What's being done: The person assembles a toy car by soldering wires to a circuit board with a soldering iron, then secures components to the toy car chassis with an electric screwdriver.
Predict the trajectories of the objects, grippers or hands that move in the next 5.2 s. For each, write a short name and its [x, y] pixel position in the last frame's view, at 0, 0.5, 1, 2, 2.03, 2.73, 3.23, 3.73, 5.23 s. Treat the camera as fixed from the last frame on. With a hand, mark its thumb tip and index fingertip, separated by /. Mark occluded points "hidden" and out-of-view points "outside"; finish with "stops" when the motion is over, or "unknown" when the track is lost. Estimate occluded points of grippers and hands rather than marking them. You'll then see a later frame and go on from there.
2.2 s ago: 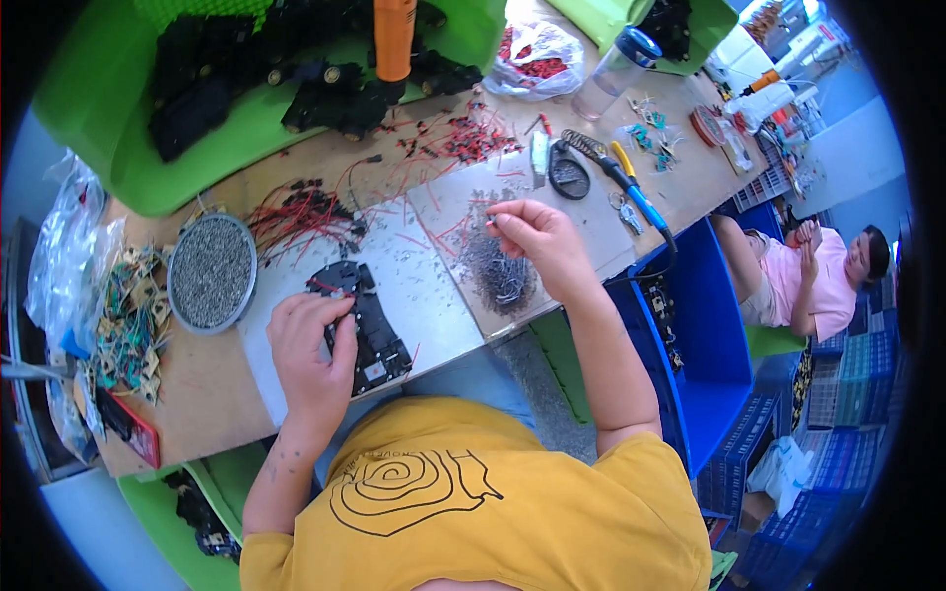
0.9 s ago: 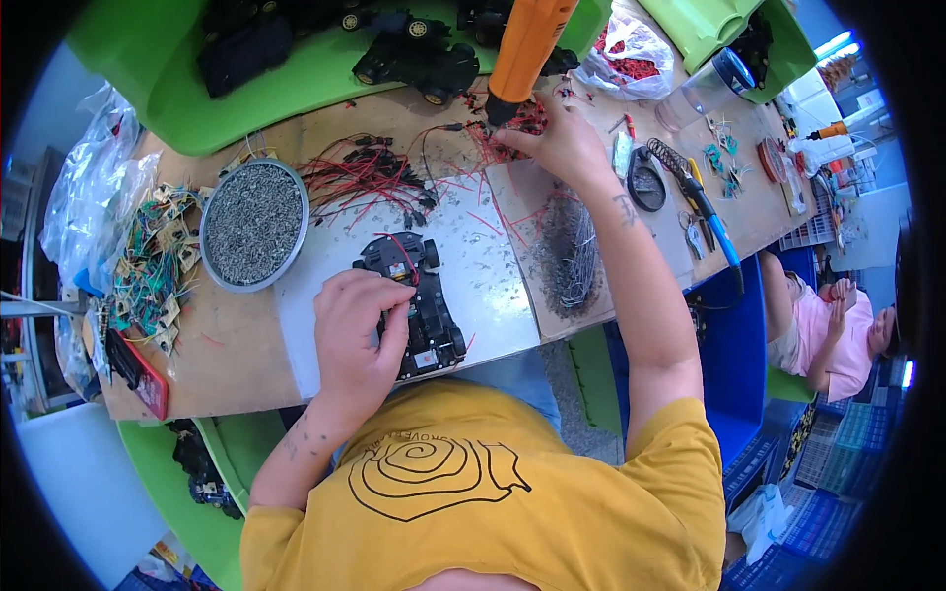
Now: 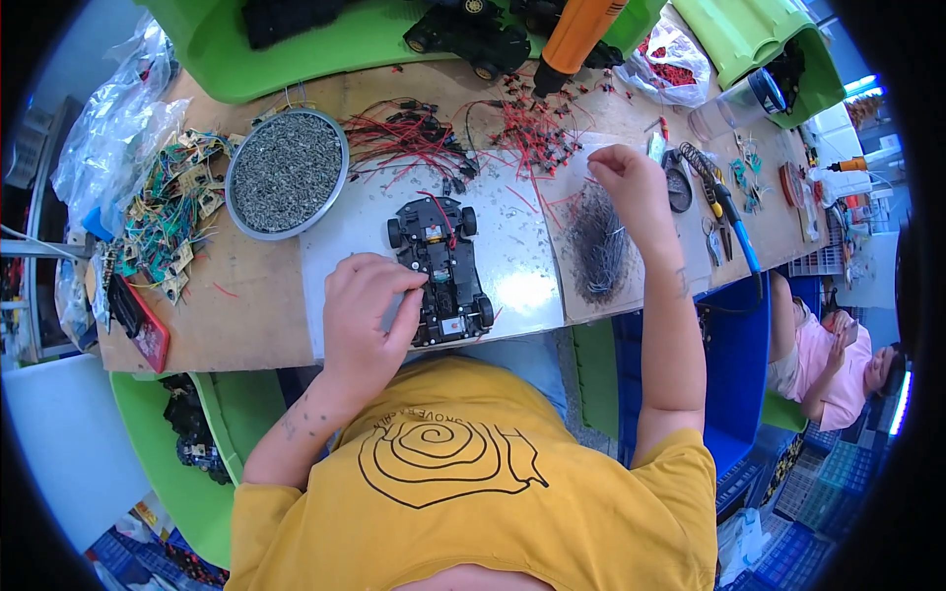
orange electric screwdriver: [584, 27] [584, 27] [584, 27] [584, 27] [584, 27] [603, 51] [592, 170] [617, 207] [620, 210]
small switch with red wires: [593, 167] [598, 178] [507, 266] [458, 282] [453, 280] [453, 280] hidden hidden hidden
right hand: [593, 163]/[593, 162] [596, 180]/[605, 179] [507, 275]/[507, 256] [469, 307]/[464, 284] [472, 310]/[465, 281] [573, 28]/[571, 2] [601, 194]/[487, 131] [612, 259]/[492, 163] [598, 277]/[476, 182]

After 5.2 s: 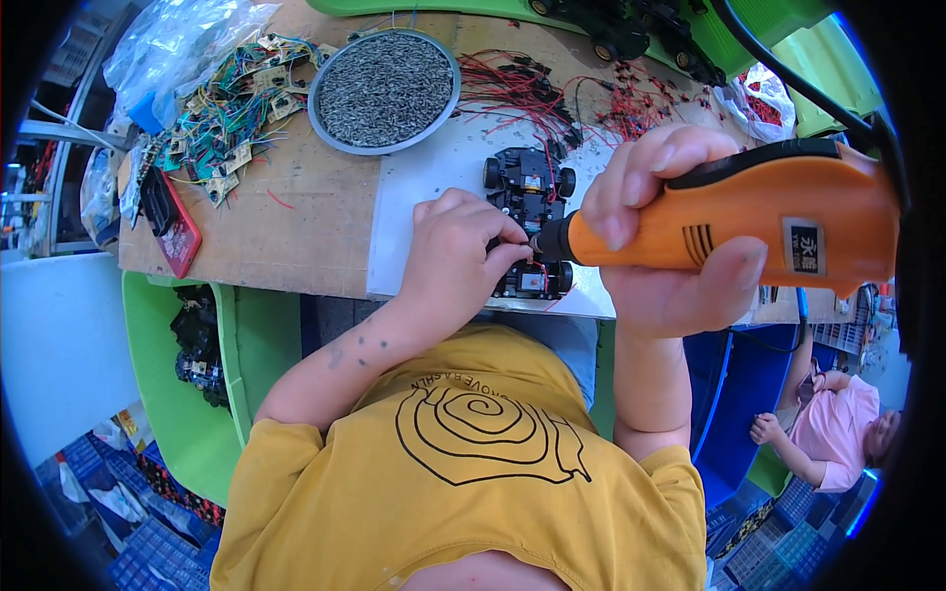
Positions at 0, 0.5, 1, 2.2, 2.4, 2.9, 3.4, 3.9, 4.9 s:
orange electric screwdriver: [739, 214] [732, 212] [719, 203] [744, 243] [730, 242] [722, 234] [717, 206] [762, 70] [762, 70]
blue-handled soldering iron: [801, 300] [801, 300] [801, 300] [801, 300] [801, 300] [801, 300] [801, 300] [801, 300] [790, 348]
left hand: [517, 252]/[511, 242] [516, 287]/[522, 276] [516, 284]/[524, 275] [528, 295]/[520, 260] [528, 304]/[525, 249] [528, 302]/[528, 257] [529, 292]/[525, 238] [556, 201]/[546, 189] [522, 245]/[522, 238]
right hand: [768, 259]/[640, 142] [723, 238]/[644, 156] [703, 235]/[617, 159] [740, 295]/[638, 180] [717, 288]/[629, 185] [679, 272]/[629, 174] [723, 248]/[636, 159] [740, 275]/[743, 255] [688, 329]/[703, 315]

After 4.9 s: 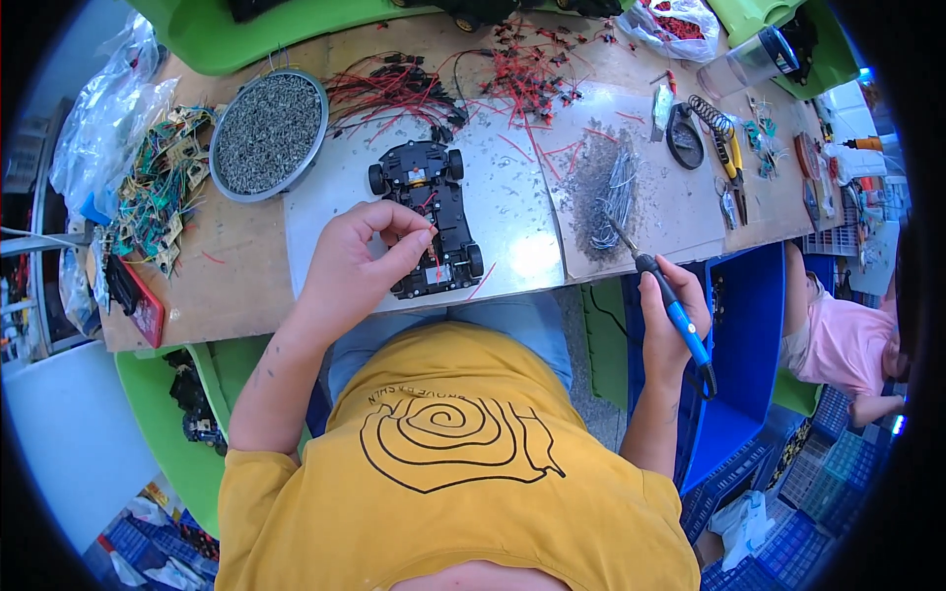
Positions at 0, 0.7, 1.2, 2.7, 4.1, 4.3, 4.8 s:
blue-handled soldering iron: [665, 300] [528, 318] [452, 314] [369, 311] [319, 301] [357, 272] [464, 256]
green and tan circuit board with wires: hidden hidden hidden hidden [287, 203] [371, 223] [514, 221]
left hand: [424, 241]/[425, 233] [419, 264]/[413, 257] [422, 260]/[415, 256] [176, 230]/[170, 225] [257, 211]/[260, 195] [344, 235]/[346, 214] [377, 268]/[367, 259]
right hand: [644, 278]/[658, 259] [572, 299]/[582, 270] [528, 302]/[534, 271] [544, 249]/[564, 213] [415, 249]/[400, 208] [398, 237]/[383, 202] [541, 231]/[566, 181]

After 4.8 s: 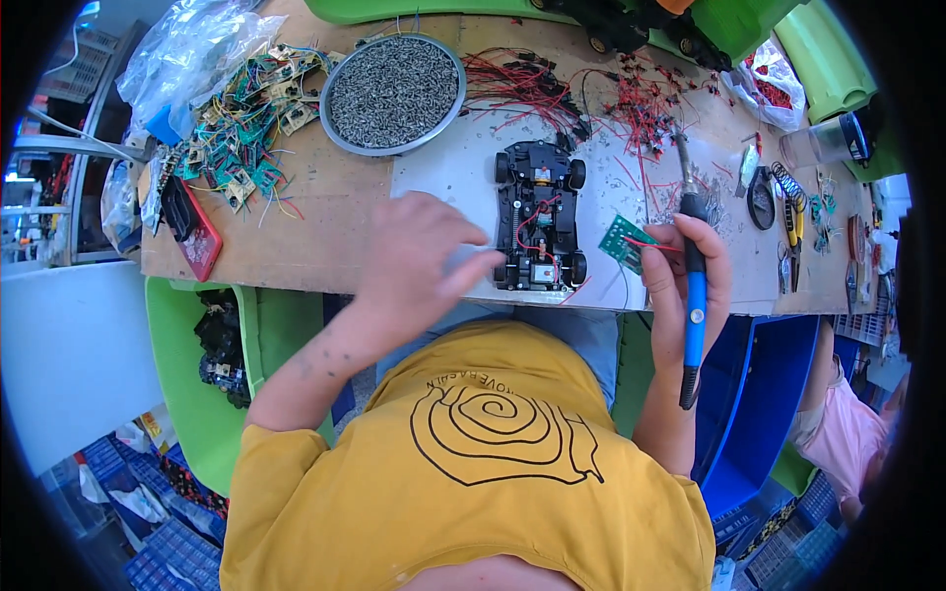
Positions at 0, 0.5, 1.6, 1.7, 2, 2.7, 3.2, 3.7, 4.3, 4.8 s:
blue-handled soldering iron: [695, 266] [660, 283] [690, 309] [692, 318] [661, 351] [656, 347] [649, 259] [654, 262] [648, 261] [665, 337]
green and tan circuit board with wires: [625, 241] [598, 273] [588, 247] [588, 247] [587, 240] [585, 238] [585, 241] [589, 241] [582, 239] [577, 223]
left hand: [479, 254]/[472, 243] [506, 249]/[517, 240] [554, 257]/[548, 249] [555, 255]/[548, 248] [555, 251]/[548, 250] [556, 247]/[549, 251] [548, 253]/[544, 249] [533, 254]/[539, 242] [549, 241]/[546, 232] [548, 228]/[546, 228]
right hand: [647, 257]/[678, 217] [618, 278]/[635, 246] [632, 303]/[671, 250] [637, 329]/[681, 265] [629, 342]/[655, 315] [623, 338]/[649, 314] [595, 253]/[620, 208] [602, 247]/[626, 208] [596, 249]/[619, 211] [624, 324]/[649, 295]

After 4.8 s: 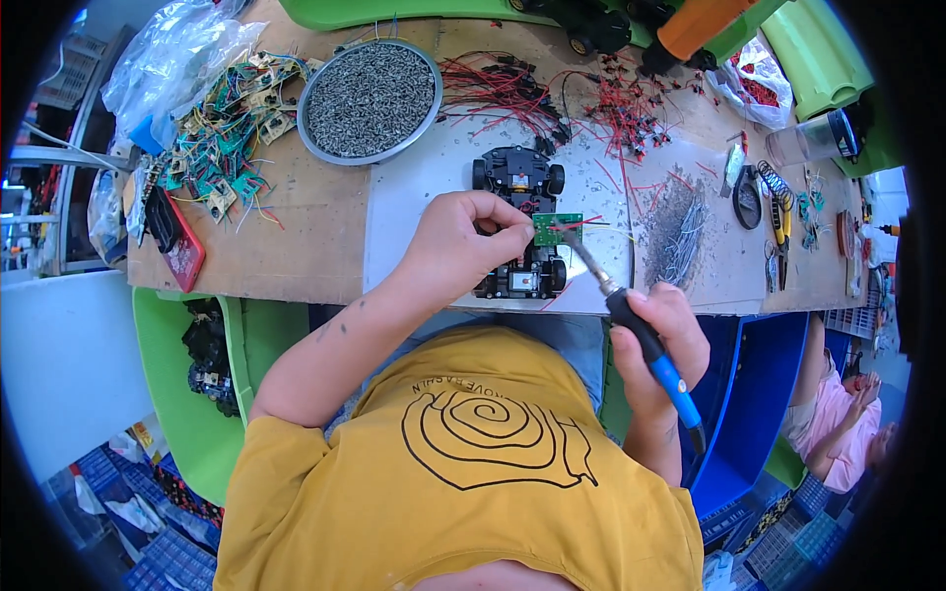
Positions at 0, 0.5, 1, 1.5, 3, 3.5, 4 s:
black toy car chassis: [519, 220] [519, 220] [519, 220] [519, 220] [513, 220] [510, 213] [510, 202]
blue-handled soldering iron: [647, 343] [631, 340] [642, 250] [613, 253] [542, 278] [523, 231] [533, 215]
green and tan circuit board with wires: [557, 229] [556, 226] [555, 227] [540, 227] [422, 237] [474, 268] [469, 261]
left hand: [528, 234]/[527, 234] [527, 231]/[526, 233] [523, 232]/[525, 231] [541, 245]/[538, 220] [436, 196]/[436, 193] [486, 224]/[481, 219] [471, 216]/[464, 217]
right hand: [605, 331]/[630, 301] [595, 324]/[620, 299] [593, 241]/[628, 194] [559, 248]/[585, 187] [526, 257]/[544, 222] [510, 223]/[523, 175] [521, 215]/[531, 159]

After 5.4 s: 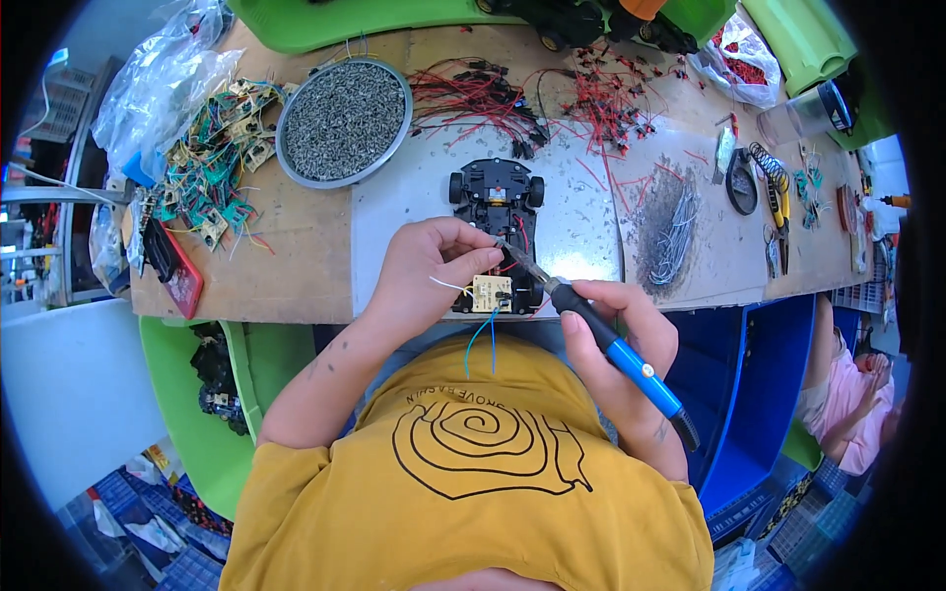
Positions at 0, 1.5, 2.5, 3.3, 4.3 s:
blue-handled soldering iron: [603, 337] [703, 366] [601, 333] [606, 317] [615, 293]
green and tan circuit board with wires: [492, 294] [476, 291] [496, 287] [496, 285] [486, 264]
left hand: [495, 256]/[492, 252] [484, 247]/[474, 241] [482, 255]/[480, 251] [484, 256]/[477, 254] [489, 202]/[486, 200]
right hand: [563, 319]/[580, 287] [685, 334]/[696, 325] [559, 317]/[574, 290] [558, 308]/[571, 276] [561, 284]/[577, 233]

